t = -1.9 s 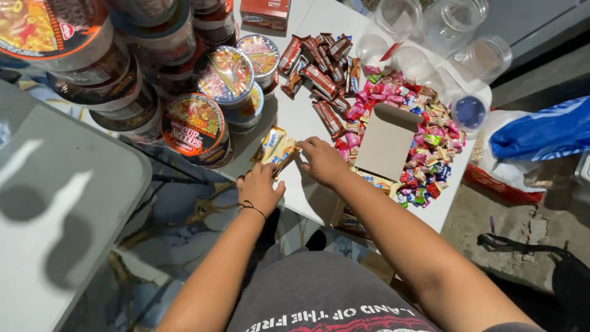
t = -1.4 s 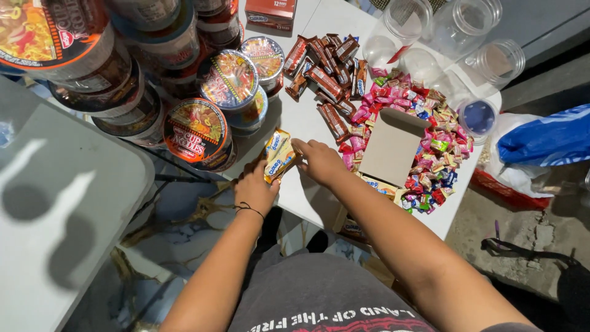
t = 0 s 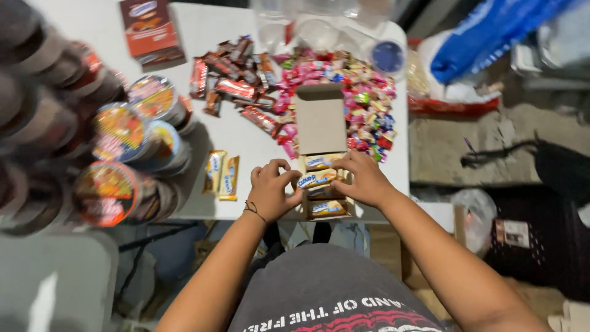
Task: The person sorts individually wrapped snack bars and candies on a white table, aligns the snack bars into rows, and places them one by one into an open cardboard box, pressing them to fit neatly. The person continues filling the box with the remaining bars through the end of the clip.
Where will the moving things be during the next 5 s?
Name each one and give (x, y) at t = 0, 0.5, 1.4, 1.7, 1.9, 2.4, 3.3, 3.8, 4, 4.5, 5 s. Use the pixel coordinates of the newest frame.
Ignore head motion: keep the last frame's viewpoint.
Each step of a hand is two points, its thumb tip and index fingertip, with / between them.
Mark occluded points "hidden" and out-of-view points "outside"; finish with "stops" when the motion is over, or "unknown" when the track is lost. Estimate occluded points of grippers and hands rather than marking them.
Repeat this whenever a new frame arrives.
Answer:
yellow Cloud 9 snack bar: (317, 179) (330, 176) (328, 180) (327, 179) (328, 178) (328, 175) hidden hidden hidden hidden hidden
yellow Cloud 9 snack bar: (230, 177) (230, 177) (230, 177) (230, 177) (230, 177) (230, 177) (230, 177) (234, 176) (238, 182) (238, 186) (244, 179)
left hand: (298, 191)/(298, 178) (320, 186)/(321, 170) (320, 186)/(317, 173) (320, 185)/(318, 174) (320, 186)/(317, 170) (316, 178)/(314, 171) (230, 198)/(208, 189) (231, 198)/(211, 189) (231, 199)/(212, 190) (227, 201)/(212, 193) (231, 197)/(220, 184)
right hand: (334, 184)/(333, 166) (353, 182)/(354, 165) (350, 185)/(353, 169) (348, 185)/(351, 170) (349, 186)/(351, 167) (348, 180)/(349, 170) (249, 171)/(244, 159) (240, 173)/(227, 154) (241, 177)/(225, 157) (241, 179)/(229, 167) (254, 177)/(244, 163)

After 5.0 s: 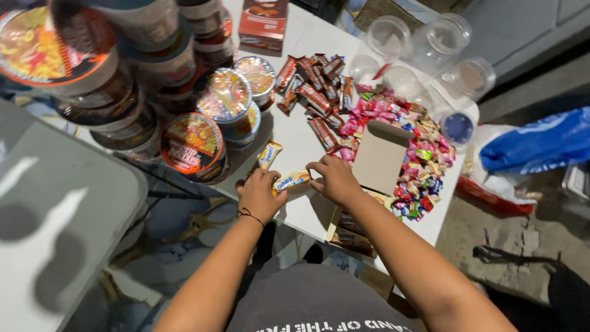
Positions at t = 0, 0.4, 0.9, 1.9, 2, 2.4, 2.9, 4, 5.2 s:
yellow Cloud 9 snack bar: (292, 180) (312, 183) (353, 193) (361, 227) (361, 227) (359, 226) (358, 226) (350, 224) (350, 224)
left hand: (284, 194)/(279, 178) (305, 194)/(304, 179) (350, 206)/(353, 189) (360, 238)/(365, 221) (360, 238)/(365, 220) (359, 237)/(364, 220) (359, 235)/(360, 220) (355, 225)/(354, 206) (351, 217)/(351, 202)
right hand: (312, 184)/(309, 168) (335, 194)/(337, 177) (382, 211)/(387, 195) (392, 245)/(397, 230) (391, 245)/(396, 230) (389, 245)/(395, 230) (390, 244)/(395, 231) (390, 242)/(401, 230) (390, 237)/(388, 228)

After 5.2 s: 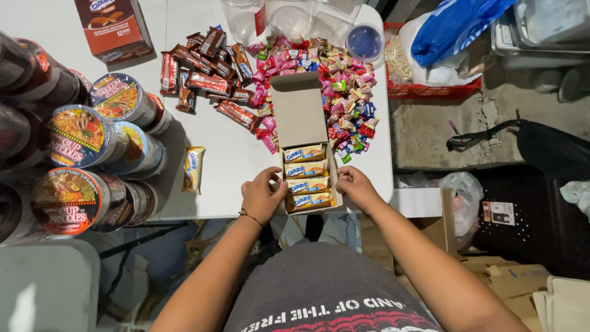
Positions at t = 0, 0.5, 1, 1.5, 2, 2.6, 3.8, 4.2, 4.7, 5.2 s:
yellow Cloud 9 snack bar: (194, 170) (194, 170) (194, 170) (198, 164) (205, 173) (252, 165) (309, 201) stops
left hand: (285, 185)/(280, 171) (247, 184)/(235, 169) (200, 186)/(168, 173) (212, 185)/(198, 166) (194, 187)/(183, 173) (234, 179)/(228, 164) (290, 211)/(288, 198) (289, 217)/(287, 203) (291, 214)/(286, 201) (290, 201)/(284, 177)
right hand: (338, 184)/(336, 175) (306, 154)/(309, 137) (216, 153)/(213, 144) (197, 168)/(202, 150) (219, 172)/(212, 161) (271, 169)/(267, 152) (327, 209)/(323, 190) (328, 210)/(327, 194) (330, 203)/(331, 192) (329, 193)/(332, 175)

